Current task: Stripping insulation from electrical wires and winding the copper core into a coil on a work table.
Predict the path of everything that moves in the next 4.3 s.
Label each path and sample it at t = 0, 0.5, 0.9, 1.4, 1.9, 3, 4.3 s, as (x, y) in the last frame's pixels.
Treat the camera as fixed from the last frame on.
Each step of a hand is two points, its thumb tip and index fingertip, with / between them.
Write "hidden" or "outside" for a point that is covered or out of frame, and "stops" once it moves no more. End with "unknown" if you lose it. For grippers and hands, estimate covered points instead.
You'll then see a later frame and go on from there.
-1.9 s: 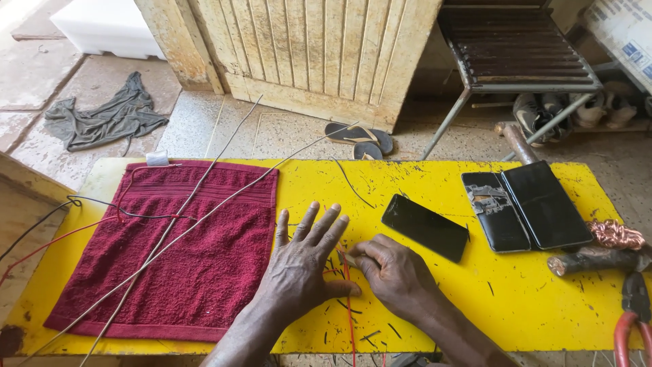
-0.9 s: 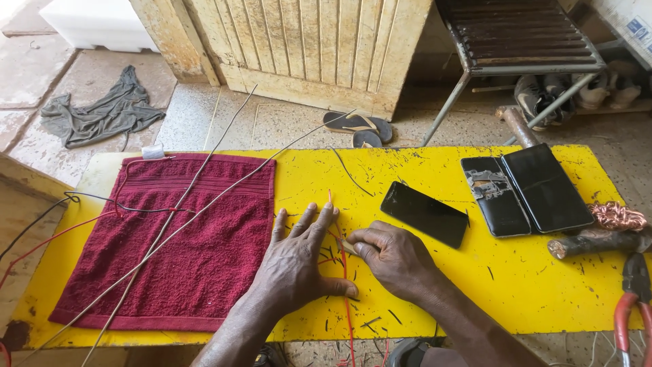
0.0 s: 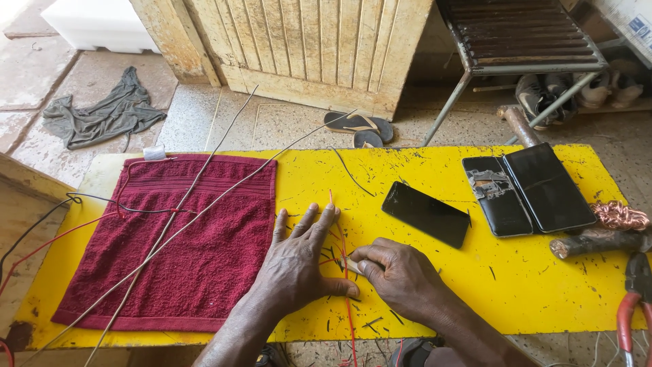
small metal blade: (351, 265) (351, 251) (352, 251) (351, 261) (348, 262) (341, 240) (338, 244)
left hand: (360, 296)/(333, 206) (361, 299)/(327, 205) (361, 295)/(326, 202) (360, 295)/(326, 200) (355, 291)/(330, 204) (361, 279)/(322, 207) (360, 282)/(323, 207)
right hand: (355, 262)/(352, 261) (353, 251)/(350, 248) (355, 248)/(351, 246) (357, 258)/(352, 256) (355, 262)/(351, 260) (348, 231)/(336, 231) (347, 236)/(336, 233)

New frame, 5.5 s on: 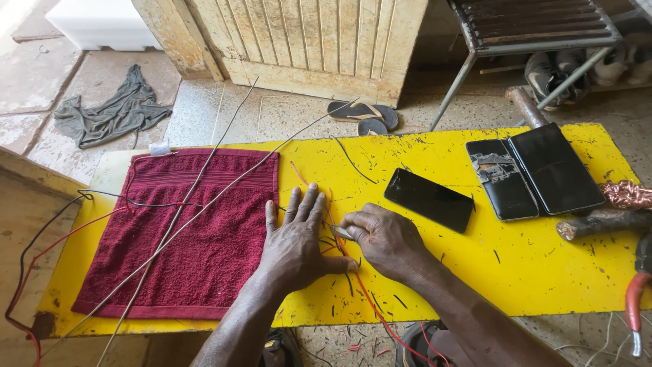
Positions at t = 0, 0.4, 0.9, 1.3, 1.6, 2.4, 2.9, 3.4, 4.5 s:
small metal blade: (342, 232) (344, 238) (345, 239) (347, 242) (347, 243) (343, 244) (343, 246) (340, 246) (343, 235)
right hand: (350, 224)/(340, 224) (355, 228)/(342, 230) (357, 236)/(344, 237) (355, 237)/(343, 239) (355, 238)/(344, 239) (354, 238)/(341, 240) (351, 240)/(340, 242) (350, 236)/(335, 234) (357, 229)/(343, 229)

